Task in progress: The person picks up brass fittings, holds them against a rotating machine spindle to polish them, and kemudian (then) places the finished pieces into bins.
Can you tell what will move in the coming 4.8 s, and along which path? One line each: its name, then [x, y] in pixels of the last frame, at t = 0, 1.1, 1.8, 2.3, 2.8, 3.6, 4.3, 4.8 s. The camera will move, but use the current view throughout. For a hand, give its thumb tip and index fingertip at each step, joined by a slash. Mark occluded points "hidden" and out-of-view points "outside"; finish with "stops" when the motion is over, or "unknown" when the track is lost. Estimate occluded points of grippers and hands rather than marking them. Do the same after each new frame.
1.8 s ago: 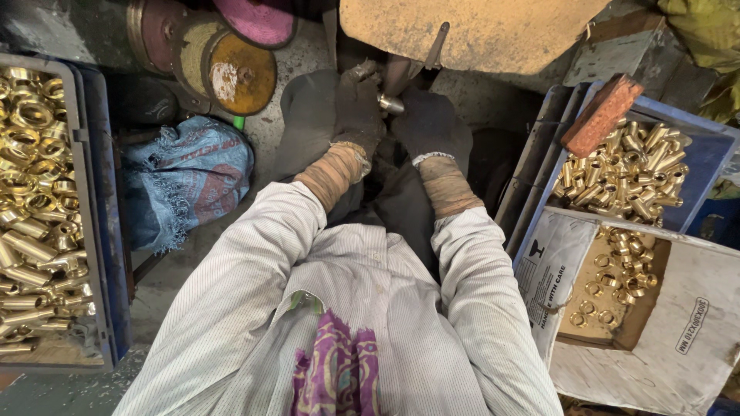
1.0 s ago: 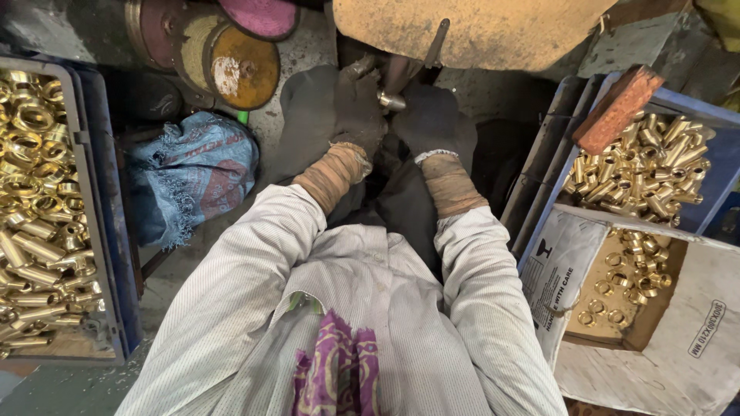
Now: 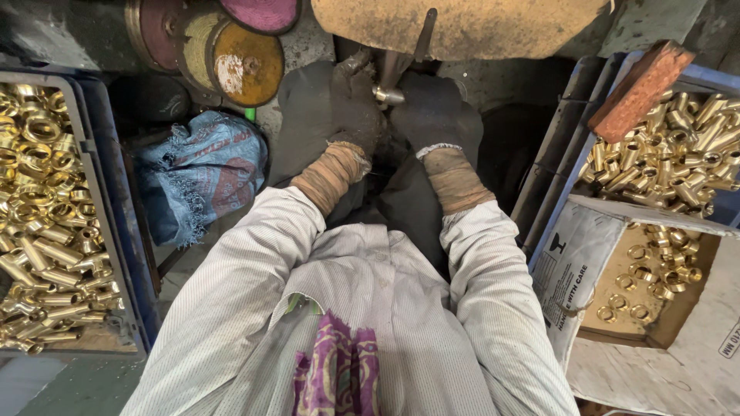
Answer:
steel mandrel rod: [395, 97] [400, 95] [389, 227] [383, 237] [339, 220] [725, 273] [691, 252] [572, 264]
brass ring fitting: [382, 94] [386, 90] [386, 195] [380, 207] [248, 197] hidden hidden hidden
left hand: [362, 72]/[366, 54] [370, 67]/[374, 54] [396, 170]/[415, 169] [390, 158]/[411, 179] [255, 200]/[256, 204] outside [342, 21]/[333, 4] [469, 262]/[500, 216]
right hand: [402, 101]/[405, 92] [403, 96]/[402, 81] [376, 246]/[364, 211] [371, 258]/[359, 223] [341, 253]/[346, 232] [676, 273]/[690, 266] [658, 240]/[666, 245] [516, 287]/[557, 220]

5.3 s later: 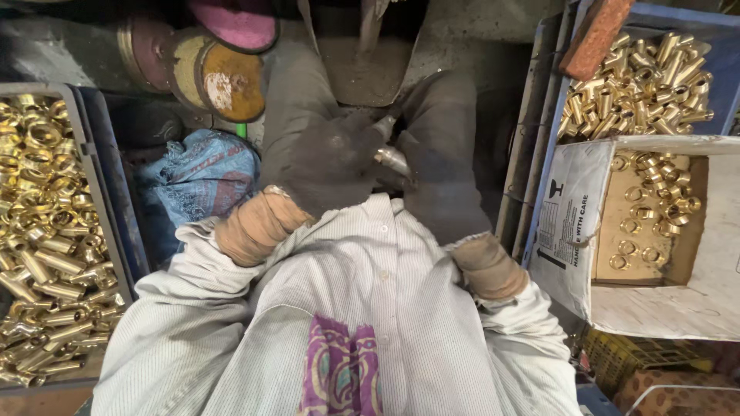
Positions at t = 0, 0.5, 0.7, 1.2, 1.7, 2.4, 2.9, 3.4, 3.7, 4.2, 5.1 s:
steel mandrel rod: [398, 164] [400, 177] [396, 174] [393, 178] [393, 177] [383, 176] [388, 175] [390, 167] [403, 126] [364, 64] [360, 66]
brass ring fitting: [382, 155] [391, 165] [389, 164] [380, 156] [381, 161] [374, 161] [376, 157] [381, 152] [393, 119] [352, 62] [348, 63]
orange polishing compound bar: [597, 35] [597, 35] [597, 35] [613, 12] [399, 101] [426, 103] outside [587, 22] stops
left hand: [378, 164]/[388, 123] [384, 168]/[406, 141] [382, 165]/[399, 154] [382, 140]/[390, 153] [374, 155]/[391, 146] [368, 157]/[384, 148] [372, 154]/[389, 147] [379, 143]/[392, 133] [325, 75]/[356, 67] [333, 37]/[323, 15] [330, 37]/[331, 24]
right hand: [399, 160]/[405, 128] [377, 196]/[385, 168] [397, 187]/[400, 157] [574, 21]/[638, 1] [391, 96]/[390, 78] [418, 91]/[419, 59] outside [378, 182]/[386, 159] [389, 139]/[388, 93] [368, 70]/[368, 57] [368, 71]/[369, 62]

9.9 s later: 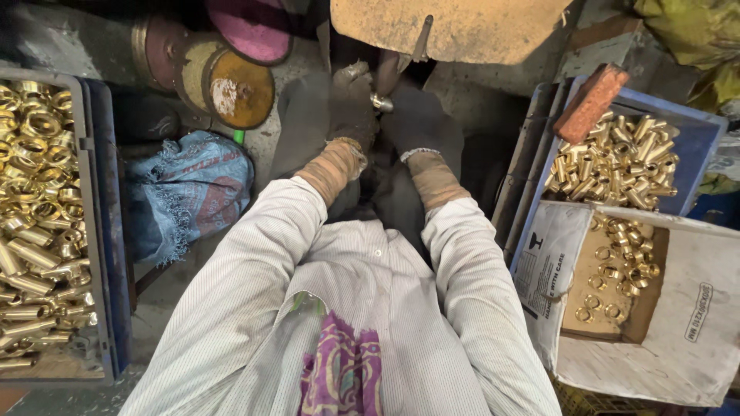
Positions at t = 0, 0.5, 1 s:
steel mandrel rod: [386, 105] [385, 197] [392, 194]
brass ring fitting: [377, 101] [377, 174] [385, 171]
left hand: [363, 74]/[367, 63] [379, 143]/[398, 134] [392, 132]/[409, 122]
right hand: [389, 107]/[392, 96] [374, 216]/[363, 195] [377, 204]/[379, 179]

